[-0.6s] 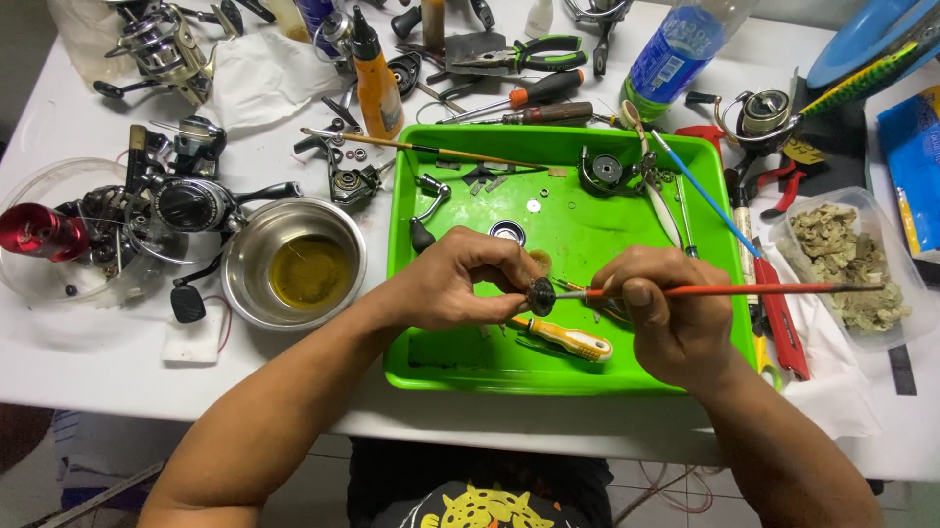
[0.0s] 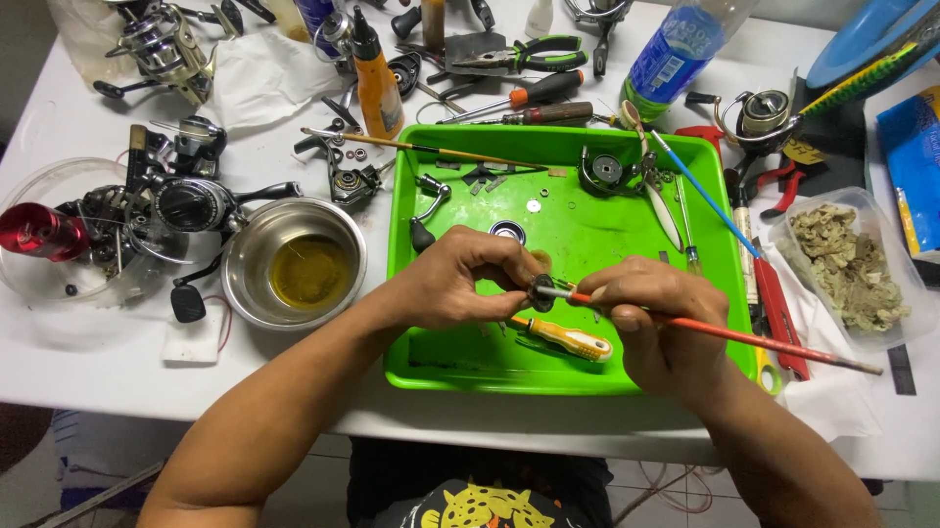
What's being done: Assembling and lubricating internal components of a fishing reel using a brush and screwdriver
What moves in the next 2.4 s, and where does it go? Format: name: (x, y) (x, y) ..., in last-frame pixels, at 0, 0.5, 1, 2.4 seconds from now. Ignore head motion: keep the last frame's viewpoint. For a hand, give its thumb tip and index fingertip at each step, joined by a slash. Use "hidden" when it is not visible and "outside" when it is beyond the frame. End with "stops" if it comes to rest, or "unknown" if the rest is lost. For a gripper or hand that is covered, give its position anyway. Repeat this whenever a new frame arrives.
red-handled paintbrush: (709, 329) (720, 268) (722, 283) (737, 262)
right hand: (623, 311)/(593, 302) (649, 262)/(612, 272) (642, 280)/(609, 290) (671, 251)/(632, 260)

